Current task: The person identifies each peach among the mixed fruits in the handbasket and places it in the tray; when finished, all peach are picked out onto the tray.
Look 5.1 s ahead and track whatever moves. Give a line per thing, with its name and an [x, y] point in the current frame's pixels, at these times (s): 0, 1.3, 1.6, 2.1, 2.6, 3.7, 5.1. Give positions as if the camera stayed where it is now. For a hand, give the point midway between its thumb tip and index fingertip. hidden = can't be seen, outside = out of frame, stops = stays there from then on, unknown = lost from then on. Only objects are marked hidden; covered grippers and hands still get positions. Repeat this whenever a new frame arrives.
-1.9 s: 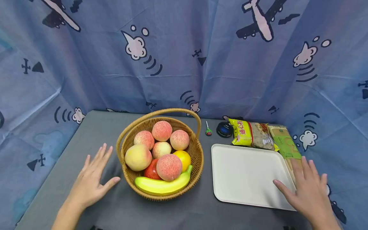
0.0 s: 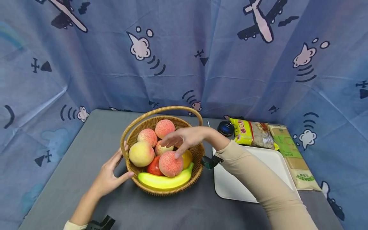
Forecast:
pink peach: [171, 164] [173, 158] [188, 154] [225, 152] stops
right hand: [173, 150] [179, 157] [193, 152] [231, 149] [234, 149] [236, 143] [161, 140]

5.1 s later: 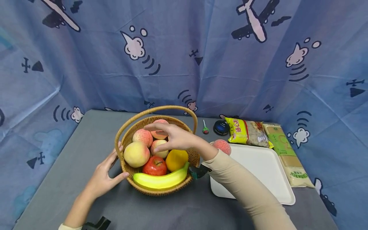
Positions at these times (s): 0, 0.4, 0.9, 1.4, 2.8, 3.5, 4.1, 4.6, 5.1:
yellow peach with a red blush: [137, 155] [137, 155] [136, 155] [137, 154] [205, 144] [245, 151] [248, 154] [245, 152] [245, 152]
right hand: [156, 139] [143, 148] [141, 154] [141, 153] [214, 143] [252, 148] [253, 149] [250, 147] [250, 146]

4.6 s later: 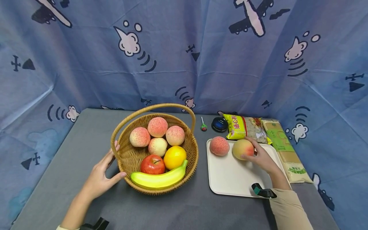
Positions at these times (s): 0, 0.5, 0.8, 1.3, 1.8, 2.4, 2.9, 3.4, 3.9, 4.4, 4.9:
right hand: [249, 144] [249, 143] [250, 144] [254, 142] [243, 142] [200, 144] [163, 124] [161, 120] [162, 123] stops

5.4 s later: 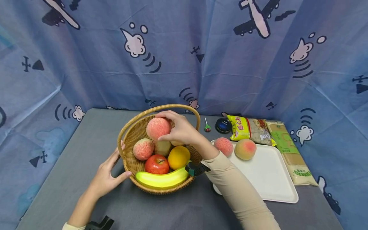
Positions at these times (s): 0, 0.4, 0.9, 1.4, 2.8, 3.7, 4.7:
pink peach: [159, 129] [178, 137] [229, 144] [264, 153] [274, 154] stops
right hand: [163, 128] [184, 137] [235, 145] [269, 152] [282, 153] [270, 150] [185, 137]

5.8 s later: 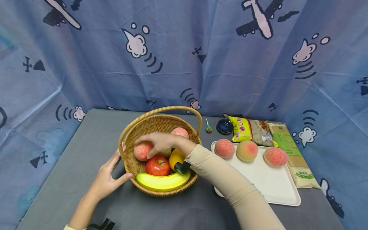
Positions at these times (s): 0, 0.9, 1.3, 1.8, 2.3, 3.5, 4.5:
pink peach with a pale patch: [144, 150] [143, 145] [149, 145] [170, 151] [216, 156] [229, 175] [226, 182]
right hand: [147, 150] [148, 145] [153, 144] [176, 149] [223, 155] [235, 173] [229, 162]

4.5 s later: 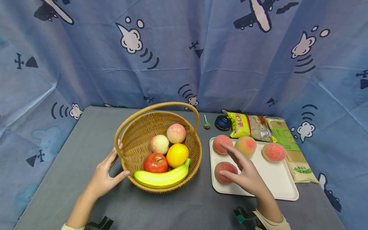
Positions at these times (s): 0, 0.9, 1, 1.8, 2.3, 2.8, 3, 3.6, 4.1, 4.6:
cream and pink peach: [159, 144] [159, 144] [159, 144] [159, 144] [158, 145] [158, 146] [156, 145] [145, 138] [147, 136] [183, 146]
right hand: [226, 158] [158, 131] [155, 132] [157, 137] [159, 142] [162, 144] [161, 143] [152, 134] [157, 131] [192, 143]

